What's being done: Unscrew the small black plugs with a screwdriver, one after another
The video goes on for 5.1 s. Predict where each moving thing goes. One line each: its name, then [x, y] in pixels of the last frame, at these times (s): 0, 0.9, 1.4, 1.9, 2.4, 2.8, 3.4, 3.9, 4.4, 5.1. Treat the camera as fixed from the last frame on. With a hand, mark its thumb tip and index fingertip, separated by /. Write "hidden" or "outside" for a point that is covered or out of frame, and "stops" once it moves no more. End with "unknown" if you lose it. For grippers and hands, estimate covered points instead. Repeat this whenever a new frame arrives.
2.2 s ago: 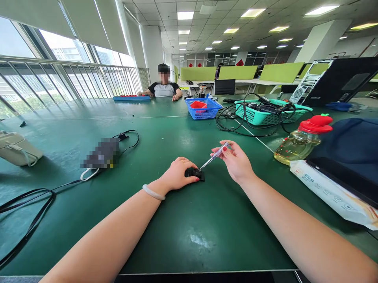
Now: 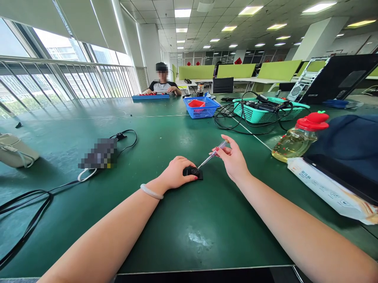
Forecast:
clear-handled screwdriver: [213, 154] [213, 157] [212, 155] [207, 171] [203, 183] [201, 186] [207, 170] [211, 157] [211, 159] [211, 161]
small black plug body: [193, 172] [193, 172] [191, 168] [188, 164] [189, 165] [189, 166] [188, 165] [189, 167] stops
left hand: [197, 178]/[196, 170] [197, 178]/[196, 170] [194, 172]/[192, 165] [191, 169]/[189, 162] [189, 169]/[191, 164] [188, 169]/[190, 163] [190, 169]/[190, 163] [190, 172]/[193, 162] stops
right hand: [214, 146]/[220, 135] [215, 151]/[218, 143] [213, 149]/[218, 140] [199, 171]/[200, 177] [192, 186]/[199, 186] [191, 191]/[198, 188] [200, 170]/[201, 172] [207, 151]/[203, 159] [204, 156]/[202, 161] [205, 162]/[206, 168]

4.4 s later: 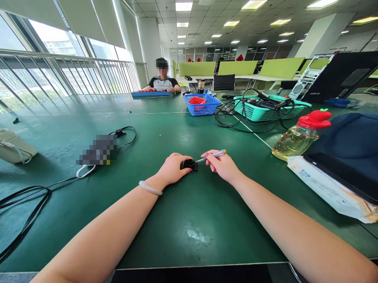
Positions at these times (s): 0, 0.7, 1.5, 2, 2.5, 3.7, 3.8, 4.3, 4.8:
clear-handled screwdriver: [211, 156] [211, 159] [212, 157] [226, 146] [227, 147] [216, 154] [215, 154] [214, 157] [219, 153]
black plug insert with metal pins: hidden hidden hidden [209, 156] [209, 156] [197, 157] [197, 157] hidden hidden
left hand: [191, 169]/[194, 160] [192, 171]/[194, 160] [193, 172]/[194, 161] [191, 163]/[193, 155] [183, 154]/[186, 147] [192, 165]/[195, 152] [194, 166]/[195, 153] [193, 167]/[196, 161] [192, 169]/[194, 165]
right hand: [204, 153]/[202, 158] [205, 159]/[206, 166] [205, 153]/[205, 161] [224, 139]/[220, 146] [225, 141]/[222, 149] [213, 153]/[210, 157] [212, 154]/[209, 157] [212, 157]/[209, 160] [219, 152]/[215, 155]

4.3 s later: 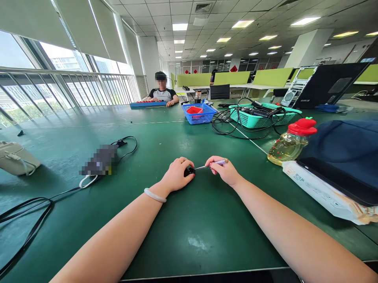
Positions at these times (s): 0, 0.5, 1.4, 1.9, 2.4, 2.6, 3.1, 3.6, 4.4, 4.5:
small black plug body: [188, 171] [186, 173] [76, 205] [77, 205] [77, 208] [77, 208] [77, 208] [79, 206] [86, 203] [104, 192]
left hand: [193, 175]/[195, 168] [191, 176]/[194, 172] [75, 195]/[76, 188] [63, 207]/[75, 198] [69, 203]/[68, 195] [59, 208]/[65, 200] [53, 207]/[56, 194] [66, 215]/[79, 197] [90, 202]/[92, 196] [108, 193]/[109, 188]
right hand: [210, 164]/[207, 167] [216, 159]/[213, 162] [215, 160]/[212, 163] [214, 161]/[211, 164] [213, 162]/[210, 165] [213, 162]/[211, 164] [213, 162]/[211, 164] [212, 162]/[210, 165] stops

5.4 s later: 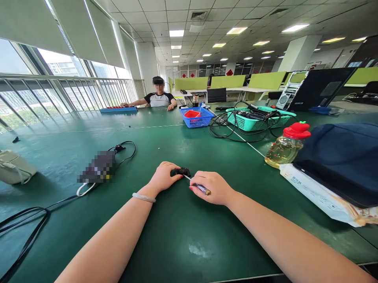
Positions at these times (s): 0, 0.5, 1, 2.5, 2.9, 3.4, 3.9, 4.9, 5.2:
clear-handled screwdriver: [198, 186] [198, 186] [194, 192] [197, 189] [197, 189] [197, 190] [197, 189] [201, 180] [201, 182]
right hand: [192, 187]/[192, 189] [190, 187]/[193, 191] [188, 194]/[194, 196] [193, 189]/[195, 194] [194, 189]/[195, 194] [195, 192]/[195, 195] [194, 189]/[195, 194] [195, 180]/[191, 184] [195, 182]/[192, 186]

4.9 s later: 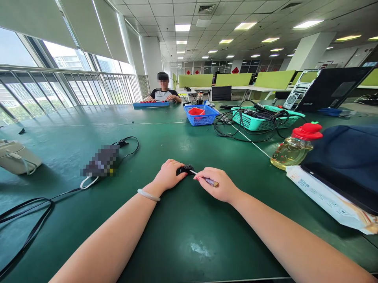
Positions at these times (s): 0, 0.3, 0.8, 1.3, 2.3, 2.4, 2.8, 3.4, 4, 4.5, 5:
clear-handled screwdriver: [205, 178] [205, 180] [207, 176] [212, 166] [214, 168] [214, 168] [214, 169] [214, 170] [215, 170] [214, 174] [212, 174]
small black plug body: [185, 170] [185, 169] [186, 170] [187, 170] [192, 181] [193, 182] [194, 183] [195, 184] [195, 182] [193, 178] [189, 173]
left hand: [186, 173]/[186, 168] [186, 173]/[186, 168] [186, 173]/[186, 168] [186, 173]/[187, 168] [193, 186]/[196, 179] [193, 187]/[196, 179] [194, 188]/[197, 180] [193, 189]/[197, 180] [194, 187]/[198, 179] [193, 182]/[195, 175] [190, 179]/[190, 171]
right hand: [199, 178]/[194, 181] [199, 180]/[195, 183] [202, 175]/[197, 180] [206, 163]/[205, 168] [214, 154]/[212, 167] [212, 155]/[211, 167] [211, 155]/[211, 168] [212, 154]/[212, 167] [213, 153]/[213, 167] [211, 155]/[213, 172] [202, 170]/[204, 180]

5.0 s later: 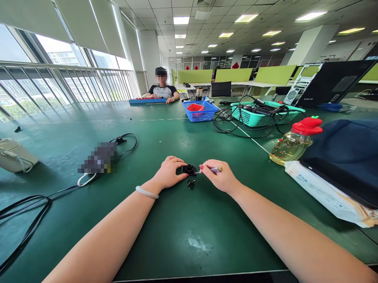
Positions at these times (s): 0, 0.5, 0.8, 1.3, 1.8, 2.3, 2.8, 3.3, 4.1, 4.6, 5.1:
clear-handled screwdriver: [209, 170] [206, 177] [214, 165] [212, 163] [211, 163] [208, 159] [211, 160] [199, 170] [209, 162] [203, 162] [215, 156]
left hand: [188, 175]/[188, 167] [188, 175]/[187, 166] [188, 175]/[188, 167] [189, 177]/[190, 169] [189, 177]/[190, 169] [189, 177]/[190, 169] [189, 178]/[188, 167] [189, 177]/[188, 169] [190, 177]/[189, 169] [189, 173]/[191, 166] [176, 164]/[179, 159]
right hand: [199, 166]/[202, 176] [195, 177]/[198, 180] [201, 162]/[205, 170] [209, 151]/[205, 165] [206, 156]/[215, 161] [209, 154]/[208, 155] [212, 158]/[213, 153] [199, 171]/[195, 169] [208, 159]/[208, 154] [204, 162]/[202, 159] [219, 149]/[220, 146]

